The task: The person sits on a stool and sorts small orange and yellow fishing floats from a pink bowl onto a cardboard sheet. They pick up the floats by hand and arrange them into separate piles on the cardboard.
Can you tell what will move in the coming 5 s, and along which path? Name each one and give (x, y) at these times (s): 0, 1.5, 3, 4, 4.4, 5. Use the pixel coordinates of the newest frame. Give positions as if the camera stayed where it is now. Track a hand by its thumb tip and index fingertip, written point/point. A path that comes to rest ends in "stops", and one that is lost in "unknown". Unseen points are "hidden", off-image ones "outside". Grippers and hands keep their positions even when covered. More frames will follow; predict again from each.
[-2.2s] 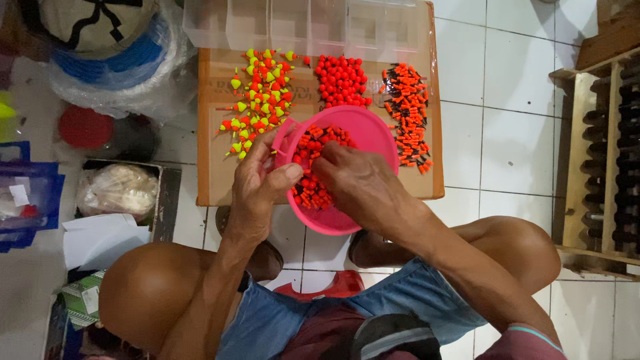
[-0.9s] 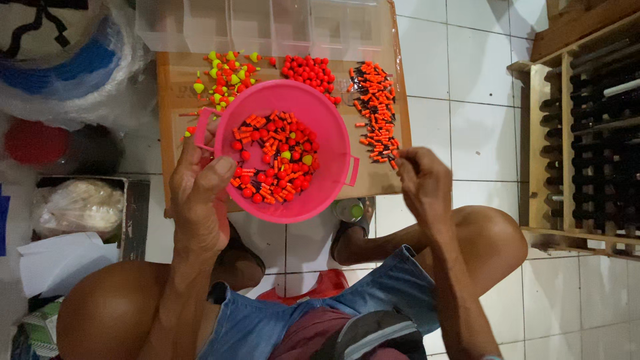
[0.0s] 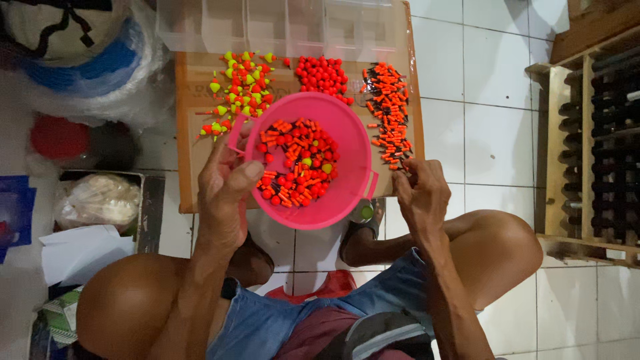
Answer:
pink plastic bowl with handles: (307, 160) (319, 180) (317, 171) (327, 161) (340, 171) (305, 155)
slim orange and black float: hidden (336, 174) (401, 75) hidden hidden hidden
left hand: (261, 166)/(251, 120) (282, 173)/(280, 132) (274, 167)/(275, 127) (288, 165)/(283, 130) (301, 171)/(293, 137) (257, 158)/(251, 121)
right hand: (396, 172)/(405, 166) (345, 175)/(338, 172) (408, 72)/(401, 74) (332, 147)/(329, 143) (314, 158)/(315, 153) (347, 117)/(351, 97)

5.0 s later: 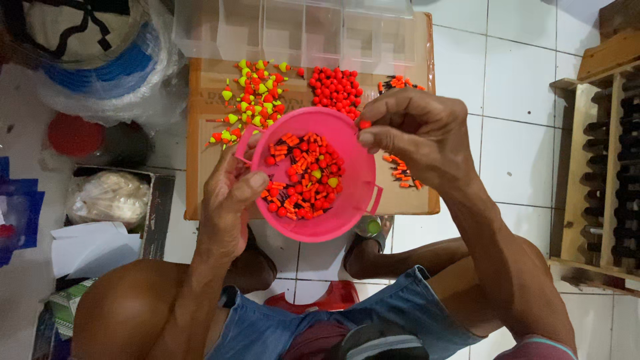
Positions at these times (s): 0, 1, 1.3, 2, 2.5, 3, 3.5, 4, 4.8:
pink plastic bowl with handles: (313, 174) (262, 145) (271, 151) (326, 182) (329, 186) (331, 191) (329, 192) (329, 191) (319, 185)
left hand: (263, 177)/(260, 135) (208, 170)/(187, 124) (221, 174)/(201, 125) (284, 186)/(280, 145) (287, 191)/(286, 150) (290, 191)/(287, 150) (289, 191)/(287, 153) (288, 189)/(288, 154) (273, 186)/(268, 141)
right hand: (359, 140)/(364, 119) (354, 154)/(353, 153) (362, 135)/(358, 131) (327, 168)/(323, 167) (318, 174)/(310, 163) (317, 184)/(307, 167) (310, 183)/(309, 177) (311, 176)/(308, 178) (389, 123)/(379, 113)

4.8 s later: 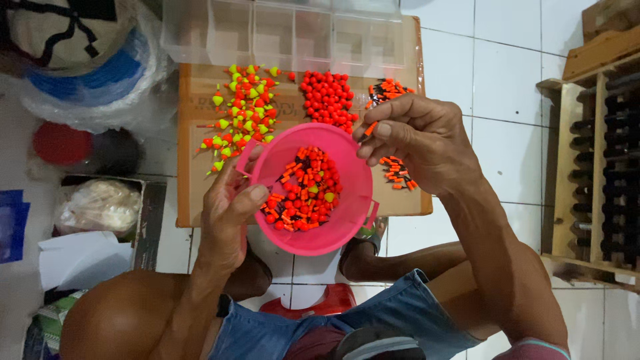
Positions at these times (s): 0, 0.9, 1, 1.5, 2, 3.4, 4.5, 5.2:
pink plastic bowl with handles: (311, 189) (306, 190) (306, 190) (309, 189) (308, 190) (336, 207) (319, 192) (317, 189)
slim orange and black float: (369, 130) (419, 150) (417, 149) (417, 147) (414, 148) hidden hidden hidden
slim orange and black float: hidden hidden hidden hidden hidden hidden (398, 120) (398, 159)
left hand: (264, 192)/(259, 147) (257, 193)/(252, 146) (257, 192)/(251, 147) (259, 194)/(254, 148) (258, 193)/(254, 149) (297, 205)/(294, 165) (273, 196)/(265, 148) (269, 192)/(262, 148)
right hand: (378, 127)/(369, 117) (426, 145)/(423, 146) (424, 146)/(419, 147) (424, 142)/(419, 146) (415, 146)/(413, 144) (320, 191)/(311, 185) (402, 129)/(409, 114) (405, 163)/(400, 170)

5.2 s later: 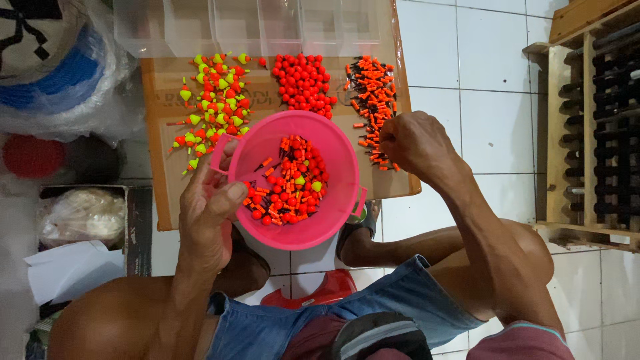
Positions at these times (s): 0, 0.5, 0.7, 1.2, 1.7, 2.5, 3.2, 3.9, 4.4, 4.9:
pink plastic bowl with handles: (293, 180) (300, 181) (304, 186) (314, 197) (312, 195) (310, 197) (291, 184) (292, 184) (292, 184) (303, 191)
slim orange and black float: hidden hidden hidden hidden hidden hidden (319, 135) (392, 127) hidden hidden
left hand: (241, 188)/(231, 141) (248, 188)/(245, 141) (257, 192)/(255, 146) (267, 202)/(263, 158) (264, 199)/(259, 152) (266, 202)/(260, 155) (240, 190)/(235, 144) (237, 194)/(230, 146) (238, 193)/(229, 146) (250, 201)/(249, 147)
right hand: (388, 143)/(383, 151) (373, 120)/(367, 128) (313, 174)/(299, 170) (286, 173)/(283, 176) (296, 179)/(296, 176) (294, 179)/(291, 179) (333, 127)/(324, 115) (406, 130)/(403, 137) (389, 128)/(388, 133) (317, 186)/(309, 186)

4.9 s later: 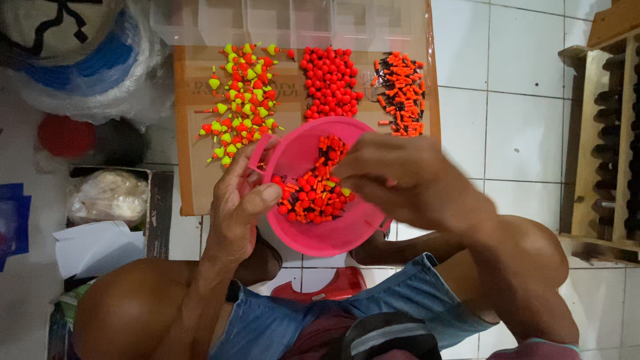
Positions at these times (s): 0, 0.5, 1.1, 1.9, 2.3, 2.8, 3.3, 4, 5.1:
pink plastic bowl with handles: (327, 186) (343, 197) (336, 196) (279, 166) (205, 135) (216, 140) (230, 143) (243, 147) (249, 149)
round red-orange float: hidden hidden hidden (369, 115) (354, 127) (349, 133) (355, 131) (355, 131) hidden
left hand: (275, 193)/(276, 139) (292, 195)/(293, 151) (289, 195)/(287, 152) (223, 178)/(221, 130) (141, 180)/(140, 127) (150, 182)/(134, 124) (164, 182)/(164, 136) (178, 183)/(173, 140) (180, 177)/(178, 135)
right hand: (344, 182)/(336, 181) (295, 197)/(300, 190) (289, 193)/(290, 186) (380, 118)/(369, 114) (364, 129)/(369, 130) (361, 131)/(375, 139) (374, 117)/(370, 121) (377, 135)/(364, 119) (367, 140)/(362, 115)

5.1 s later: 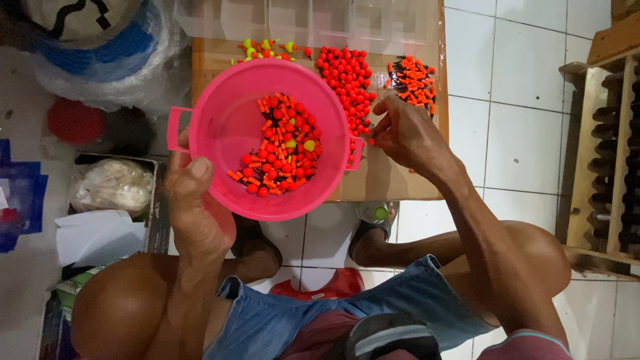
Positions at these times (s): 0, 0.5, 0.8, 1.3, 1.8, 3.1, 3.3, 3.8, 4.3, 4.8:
pink plastic bowl with handles: (269, 140) (269, 139) (270, 139) (270, 139) (284, 146) (328, 183) (310, 168) (246, 132) (259, 134) (281, 146)
round red-orange float: hidden hidden hidden hidden hidden hidden (349, 141) (374, 146) (364, 149) (371, 148)
left hand: (203, 162)/(200, 123) (204, 162)/(200, 123) (204, 161)/(200, 121) (203, 162)/(199, 121) (225, 159)/(216, 113) (284, 179)/(283, 135) (259, 171)/(253, 123) (176, 153)/(167, 107) (196, 153)/(191, 112) (236, 154)/(218, 108)
right hand: (379, 140)/(375, 115) (377, 141)/(370, 111) (378, 142)/(375, 108) (378, 142)/(374, 114) (388, 125)/(385, 103) (321, 164)/(311, 169) (356, 149)/(353, 129) (380, 141)/(375, 130) (372, 153)/(373, 152) (394, 136)/(386, 130)

